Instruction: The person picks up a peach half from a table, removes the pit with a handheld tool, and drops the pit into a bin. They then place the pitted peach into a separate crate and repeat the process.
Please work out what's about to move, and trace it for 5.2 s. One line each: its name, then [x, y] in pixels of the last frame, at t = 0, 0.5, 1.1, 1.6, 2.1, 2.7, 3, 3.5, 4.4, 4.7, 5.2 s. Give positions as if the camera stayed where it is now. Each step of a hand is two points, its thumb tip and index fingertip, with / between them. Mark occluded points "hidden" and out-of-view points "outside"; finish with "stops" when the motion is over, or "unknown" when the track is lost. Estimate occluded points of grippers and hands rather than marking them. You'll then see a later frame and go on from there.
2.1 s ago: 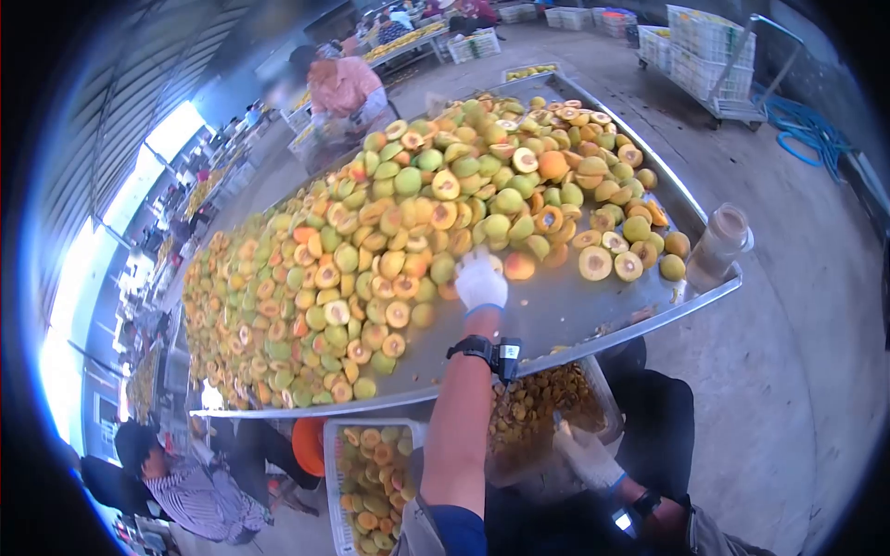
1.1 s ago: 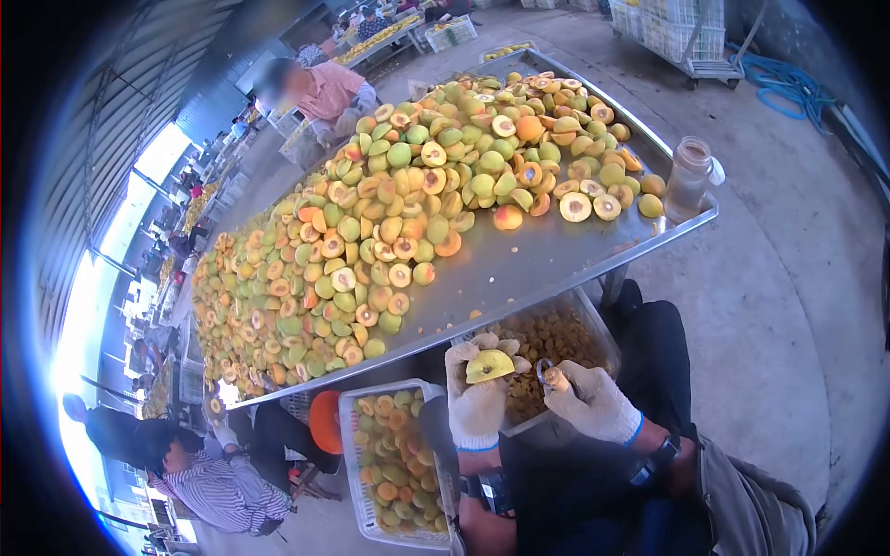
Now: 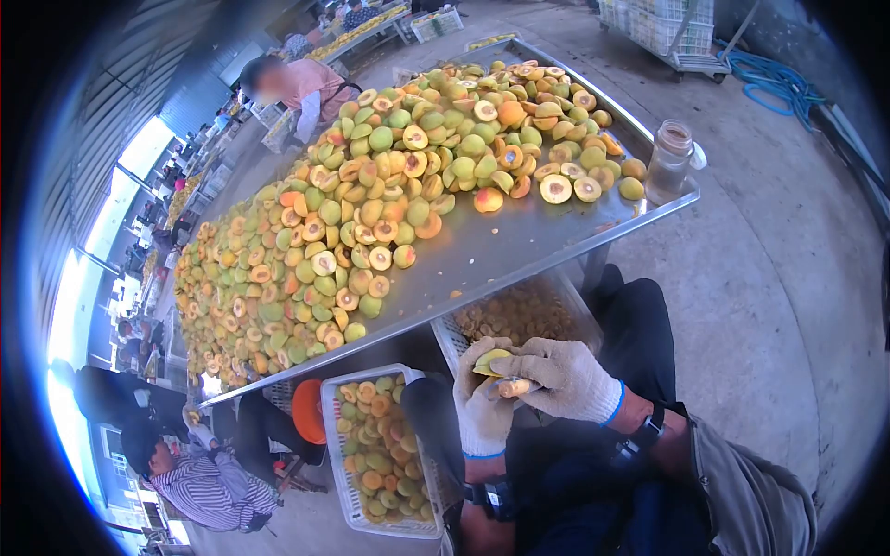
metal pitting tool: [512, 386] [533, 371] [521, 381] [518, 388] [517, 375] [540, 317] [530, 365] [513, 397] [545, 346] [539, 357] [548, 349]
yellow-green peach half: [492, 363] [489, 370] [490, 385] [498, 392] [497, 393] [493, 382] [493, 380] [494, 387] [495, 360] stops
left hand: [503, 380]/[491, 343] [494, 384]/[481, 349] [474, 396]/[483, 352] [474, 369]/[504, 363] [456, 361]/[508, 365] [451, 363]/[500, 356] [460, 362]/[495, 351] [469, 369]/[501, 360] [496, 372]/[485, 347] [498, 370]/[489, 347] [488, 366]/[490, 342]
right hand: [511, 392]/[499, 370] [535, 393]/[535, 378] [531, 395]/[531, 370] [534, 395]/[526, 372] [534, 380]/[523, 362] [546, 339]/[538, 331] [526, 379]/[513, 371] [506, 405]/[500, 381] [546, 359]/[537, 377] [534, 374]/[526, 381] [544, 367]/[536, 368]

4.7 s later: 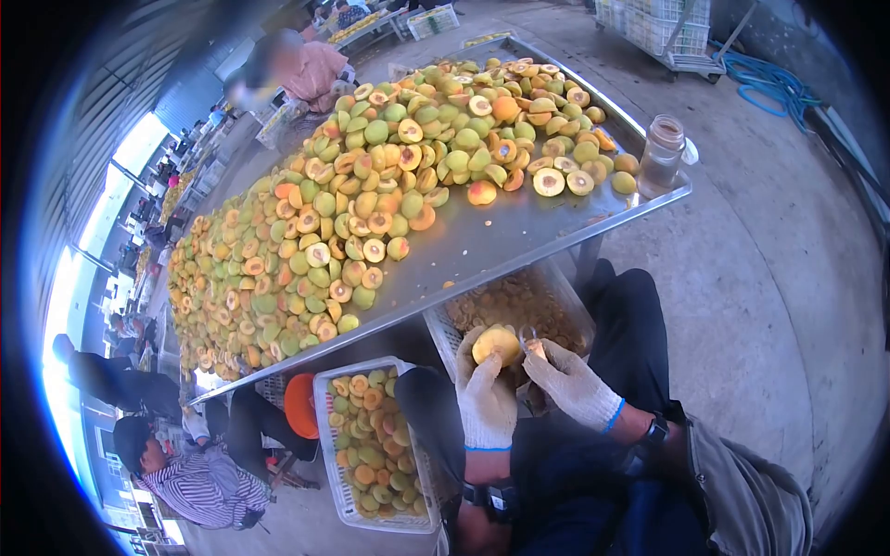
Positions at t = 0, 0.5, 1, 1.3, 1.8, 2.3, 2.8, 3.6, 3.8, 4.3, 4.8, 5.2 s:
metal pitting tool: [533, 343] [541, 336] [520, 356] [521, 358] [522, 362] [520, 372] [521, 375] [524, 374] [525, 372] [525, 373] [532, 356] [530, 342]
yellow-green peach half: [496, 346] [492, 344] [502, 353] [506, 356] [509, 357] [510, 357] [515, 359] [518, 361] [519, 359] [514, 358] [484, 353] [357, 452]
left hand: [492, 356]/[483, 334] [482, 352]/[483, 330] [476, 349]/[488, 326] [481, 341]/[498, 323] [483, 341]/[504, 332] [477, 332]/[513, 340] [490, 318]/[532, 349] [491, 330]/[528, 345] [486, 329]/[523, 341] [483, 326]/[516, 340] [467, 341]/[481, 330] [357, 450]/[344, 444]
right hand: [528, 360]/[520, 368] [538, 353]/[530, 355] [523, 368]/[530, 375] [524, 370]/[530, 371] [522, 372]/[527, 368] [518, 380]/[525, 374] [517, 380]/[530, 413] [524, 380]/[538, 409] [523, 379]/[535, 407] [523, 379]/[526, 385] [539, 351]/[542, 387] [532, 347]/[530, 371]

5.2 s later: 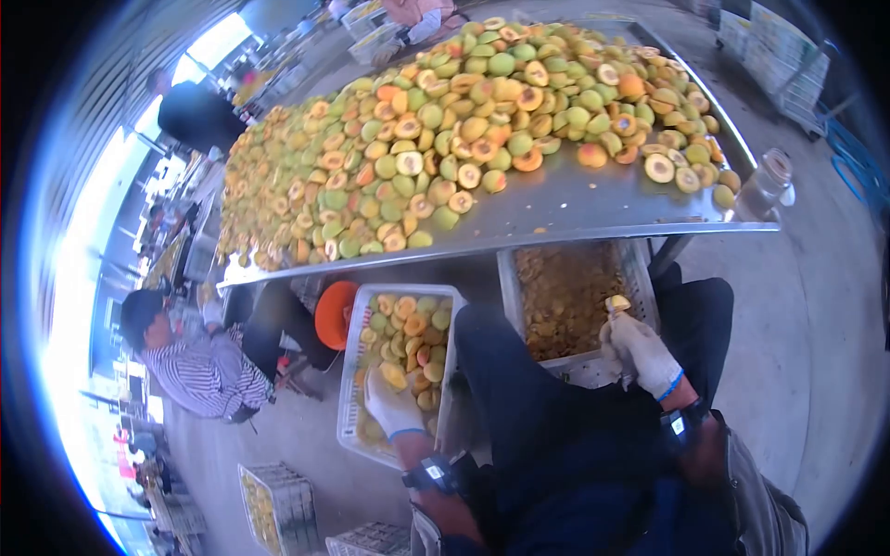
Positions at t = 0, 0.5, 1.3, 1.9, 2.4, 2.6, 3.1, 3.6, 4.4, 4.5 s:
metal pitting tool: [616, 311] [602, 321] [632, 317] [652, 285] [643, 283] [626, 277] [617, 279] [615, 286] stops
red-blushed peach half: [592, 156] [592, 156] [592, 156] [598, 155] [594, 176] [598, 227] [595, 269] [593, 274] [589, 282] [590, 282]
peach pit with yellow flesh: [617, 302] [598, 312] [629, 291] hidden hidden hidden hidden hidden hidden hidden
left hand: [395, 373]/[381, 363] [489, 329]/[495, 320] [620, 299]/[624, 276] [607, 156]/[593, 143] [597, 157]/[607, 163] [592, 202]/[612, 204] [573, 242]/[601, 242] [565, 250]/[597, 245] [561, 256]/[596, 252] [559, 256]/[595, 251]
right hand: [617, 317]/[606, 340] [615, 314]/[599, 354] [645, 307]/[630, 347] [658, 290]/[642, 315] [646, 289]/[633, 307] [631, 286]/[620, 293] [619, 287]/[619, 281] [616, 293]/[616, 291] [614, 304]/[609, 300] [618, 303]/[611, 300]

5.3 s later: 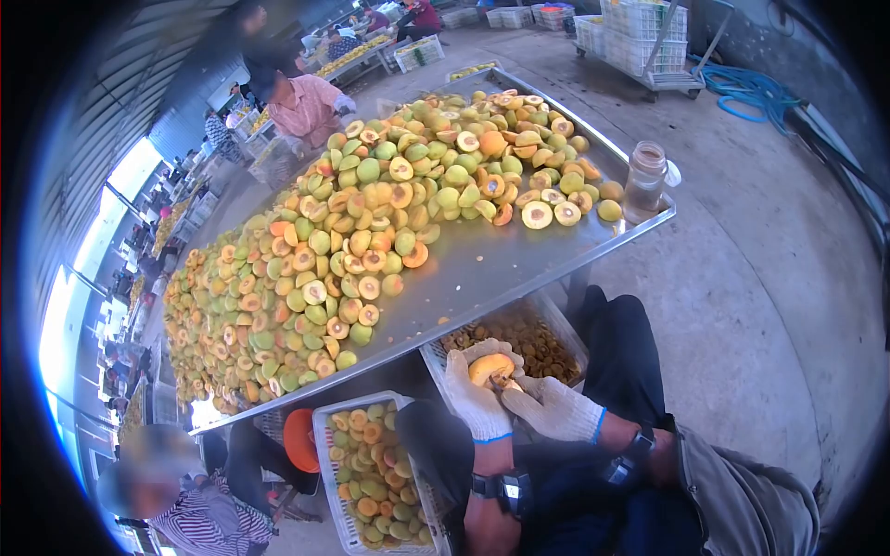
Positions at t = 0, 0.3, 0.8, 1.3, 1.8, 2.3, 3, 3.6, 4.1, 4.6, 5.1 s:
metal pitting tool: [509, 384] [506, 392] [512, 398] [531, 347] [521, 358] [527, 348] [515, 341] [510, 349] [513, 358] [516, 370] [517, 382]
red-blushed peach half: [489, 370] [491, 375] [489, 381] [378, 430] hidden hidden hidden hidden hidden hidden hidden
orange peach half: [414, 254] [414, 254] [414, 254] [414, 254] [414, 254] [417, 255] [467, 315] [493, 344] [498, 351] [502, 358] [510, 368]
left hand: [450, 355]/[488, 347] [452, 357]/[497, 356] [458, 363]/[502, 376] [404, 422]/[366, 413] [371, 353]/[370, 351] [413, 252]/[416, 256] [453, 314]/[463, 298] [460, 341]/[478, 322] [467, 345]/[487, 331] [474, 344]/[500, 339] [472, 344]/[518, 353]
right hand: [506, 395]/[509, 405] [504, 400]/[512, 427] [517, 400]/[526, 426] [536, 347]/[539, 378] [525, 360]/[528, 389] [529, 354]/[537, 379] [520, 351]/[520, 357] [512, 364]/[517, 341] [511, 369]/[519, 352] [517, 379]/[519, 380] [517, 390]/[535, 415]

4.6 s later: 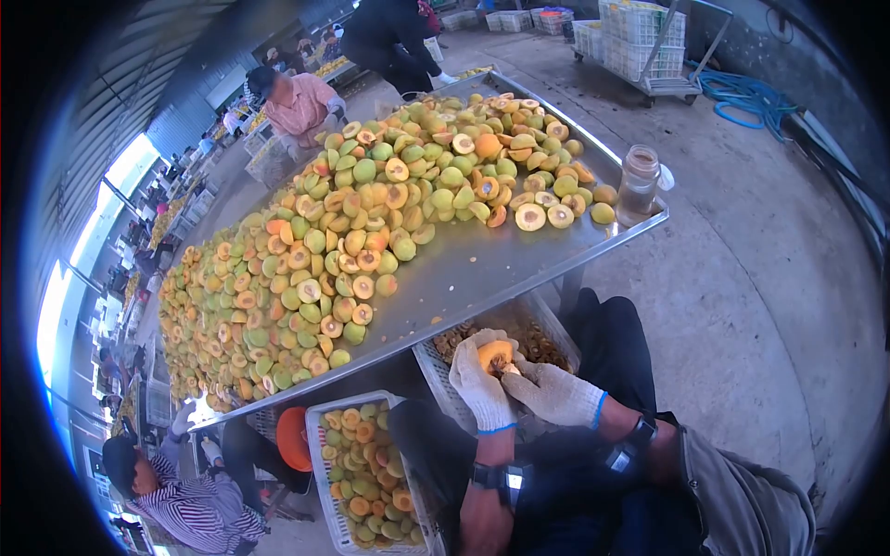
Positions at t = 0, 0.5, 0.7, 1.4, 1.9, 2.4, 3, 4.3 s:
metal pitting tool: [508, 368] [508, 380] [502, 390] [520, 342] [527, 346] [546, 333] [553, 325] [509, 356]
orange peach half: [494, 356] [501, 366] [497, 372] [394, 396] hidden hidden hidden hidden
pale yellow peach half: [530, 217] [530, 217] [530, 217] [530, 217] [530, 217] [530, 217] [514, 235] [497, 347]
left hand: [466, 342]/[492, 338] [464, 342]/[509, 352] [461, 347]/[501, 362] [374, 394]/[379, 378] [325, 449]/[327, 446] [526, 220]/[508, 224] [515, 231]/[506, 227] [468, 341]/[486, 327]
right hand: [508, 377]/[510, 379] [508, 388]/[525, 413] [510, 394]/[532, 419] [527, 346]/[528, 374] [531, 352]/[531, 376] [548, 339]/[544, 363] [555, 335]/[548, 352] [511, 363]/[514, 364]

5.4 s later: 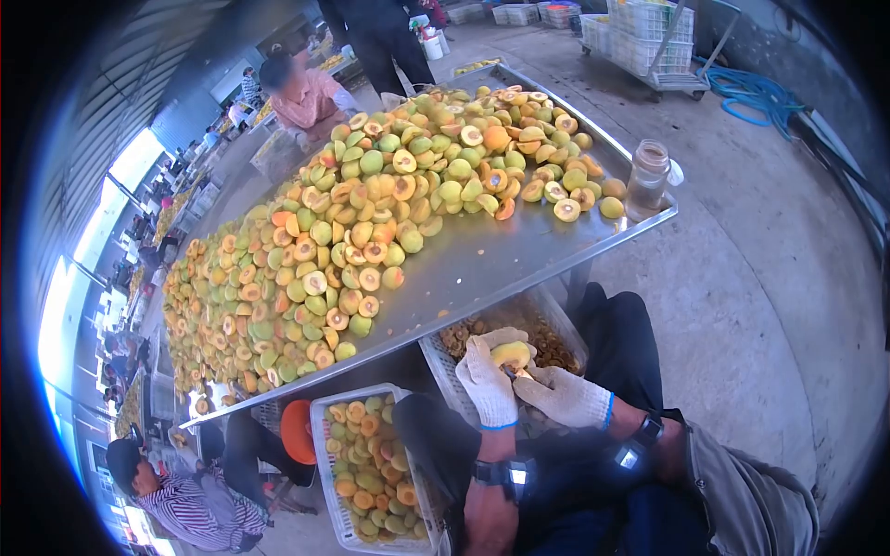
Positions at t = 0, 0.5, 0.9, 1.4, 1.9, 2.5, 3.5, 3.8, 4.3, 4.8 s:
metal pitting tool: [520, 373] [519, 383] [527, 384] [526, 386] [532, 378] [533, 348] [552, 343] [521, 373] [507, 382] [515, 385]
pale yellow peach half: [510, 356] [520, 368] [534, 369] [531, 372] [516, 359] [487, 375] [510, 376] [497, 371] [502, 376] [500, 379]
left hand: [469, 337]/[512, 336] [483, 344]/[527, 352] [506, 341]/[547, 357] [497, 340]/[543, 359] [482, 340]/[519, 337] [455, 360]/[485, 349] [490, 351]/[508, 345] [466, 357]/[496, 343] [457, 364]/[496, 346] [450, 368]/[496, 351]
right hand: [515, 383]/[528, 413] [521, 391]/[539, 419] [533, 388]/[553, 412] [528, 390]/[548, 414] [543, 372]/[559, 399] [545, 349]/[548, 384] [566, 333]/[563, 370] [528, 380]/[539, 395] [509, 391]/[525, 391] [516, 392]/[536, 388]

